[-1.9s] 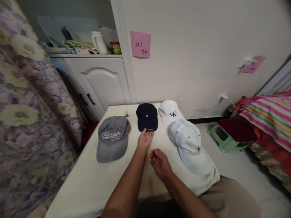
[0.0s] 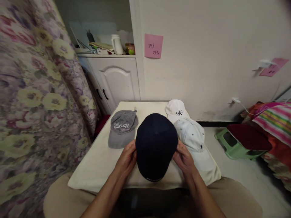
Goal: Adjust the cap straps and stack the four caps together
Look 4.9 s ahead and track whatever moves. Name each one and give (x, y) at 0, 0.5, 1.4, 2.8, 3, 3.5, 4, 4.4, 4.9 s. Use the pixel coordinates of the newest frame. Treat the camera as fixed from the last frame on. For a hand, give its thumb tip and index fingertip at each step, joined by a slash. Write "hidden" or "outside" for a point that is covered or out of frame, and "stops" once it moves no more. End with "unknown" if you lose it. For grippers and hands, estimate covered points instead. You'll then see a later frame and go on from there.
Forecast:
navy baseball cap: (156, 146) (162, 159) (160, 161) (165, 182) (165, 181) (166, 182) (162, 183) (162, 182) (160, 179)
left hand: (140, 143)/(140, 141) (138, 150)/(142, 146) (139, 149)/(138, 152) (159, 162)/(155, 169) (159, 162)/(156, 169) (162, 167)/(157, 171) (158, 166)/(156, 170) (157, 165)/(154, 168) (157, 160)/(153, 165)
right hand: (175, 146)/(173, 138) (185, 154)/(183, 147) (186, 151)/(185, 150) (165, 168)/(163, 162) (165, 171)/(168, 166) (165, 159)/(164, 159) (165, 165)/(165, 166) (163, 164)/(164, 165) (163, 159)/(162, 154)

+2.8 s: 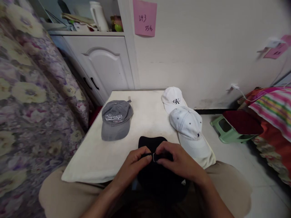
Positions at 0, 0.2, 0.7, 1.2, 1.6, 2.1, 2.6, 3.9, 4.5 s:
navy baseball cap: (160, 174) (160, 174) (160, 175) (157, 176) (156, 174) (155, 172) (152, 173) (154, 164) (148, 155)
left hand: (153, 156)/(149, 163) (153, 156)/(150, 162) (156, 161)/(152, 164) (151, 160)/(150, 163) (150, 159)/(148, 161) (151, 153)/(146, 158) (154, 153)/(153, 157) (140, 149)/(139, 153) (124, 126)/(122, 121)
right hand: (160, 161)/(157, 155) (160, 164)/(163, 159) (159, 153)/(159, 152) (159, 158)/(160, 158) (157, 157)/(159, 158) (157, 151)/(157, 146) (156, 149)/(151, 149) (168, 139)/(169, 140) (177, 154)/(170, 152)

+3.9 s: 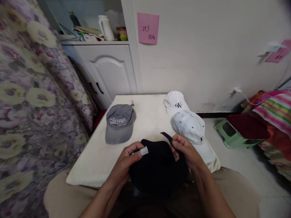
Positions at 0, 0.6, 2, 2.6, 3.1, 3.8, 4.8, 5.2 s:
navy baseball cap: (158, 168) (152, 158) (152, 151) (134, 123) (115, 119) (116, 122) stops
left hand: (145, 152)/(143, 156) (129, 129)/(127, 124) (139, 162)/(141, 151) (121, 137)/(122, 122) (107, 133)/(105, 124) (107, 138)/(107, 132) unknown
right hand: (172, 142)/(173, 144) (180, 157)/(174, 156) (170, 137)/(168, 136) (167, 142)/(167, 138) (163, 143)/(162, 141) (163, 143)/(162, 142) (162, 143)/(161, 141) (146, 125)/(147, 124)

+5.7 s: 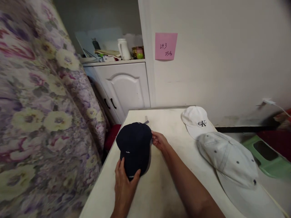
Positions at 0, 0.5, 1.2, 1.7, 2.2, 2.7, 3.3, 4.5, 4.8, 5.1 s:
navy baseball cap: (134, 148) (135, 148) (134, 144) (133, 144) (137, 142) stops
pale blue polo cap: (232, 168) (232, 168) (232, 168) (232, 168) (232, 168) (232, 168) (204, 171) (206, 183) (222, 200) (219, 209)
left hand: (136, 167)/(123, 157) (139, 169)/(124, 157) (139, 165)/(124, 152) (138, 165)/(124, 153) (148, 180)/(134, 166) (220, 179)/(214, 170) (198, 165)/(202, 162) (187, 170)/(188, 164) (202, 185)/(194, 180) (207, 202)/(200, 198)
right hand: (151, 130)/(149, 130) (152, 131)/(152, 131) (150, 133)/(151, 135) (153, 147)/(153, 146) (190, 206)/(184, 202) (233, 191)/(230, 192) (251, 170)/(247, 169) (242, 175)/(229, 171) (284, 190)/(253, 173) (274, 200)/(257, 190)

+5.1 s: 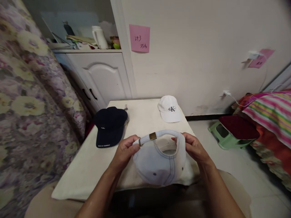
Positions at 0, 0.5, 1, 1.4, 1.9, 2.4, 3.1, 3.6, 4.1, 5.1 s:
pale blue polo cap: (159, 158) (157, 165) (163, 164) (167, 169) (167, 161) (166, 163) (161, 166) (154, 164) (156, 164) (153, 168)
left hand: (139, 145)/(140, 147) (142, 156)/(139, 157) (152, 157)/(149, 159) (156, 169)/(153, 172) (157, 156)/(153, 161) (163, 151)/(161, 155) (154, 158)/(156, 152) (142, 154)/(145, 148) (144, 153)/(144, 155) (145, 151)/(146, 153)
right hand: (183, 144)/(180, 142) (181, 150)/(179, 149) (178, 148)/(178, 148) (170, 145)/(171, 149) (168, 138)/(170, 142) (164, 154)/(161, 147) (156, 157)/(155, 156) (142, 147)/(144, 148) (147, 149)/(145, 147) (142, 150)/(144, 152)

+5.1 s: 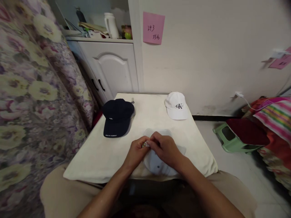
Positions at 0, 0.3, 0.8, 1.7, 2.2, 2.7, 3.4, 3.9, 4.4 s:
pale blue polo cap: (159, 161) (159, 161) (160, 158) (161, 160) (162, 157) (160, 150) (160, 159) (152, 147) (151, 146)
left hand: (152, 144)/(153, 146) (153, 145)/(153, 146) (153, 144)/(154, 146) (153, 147)/(152, 147) (151, 147)/(153, 142) (142, 133)/(140, 129) (137, 118)/(144, 116) (138, 125)/(141, 119) (138, 131)/(142, 128)
right hand: (149, 143)/(151, 145) (149, 146)/(152, 148) (155, 138)/(161, 143) (155, 146)/(158, 151) (165, 135)/(166, 138) (173, 139)/(165, 131) (177, 121)/(172, 119) (169, 124)/(166, 125) (164, 130)/(161, 129)

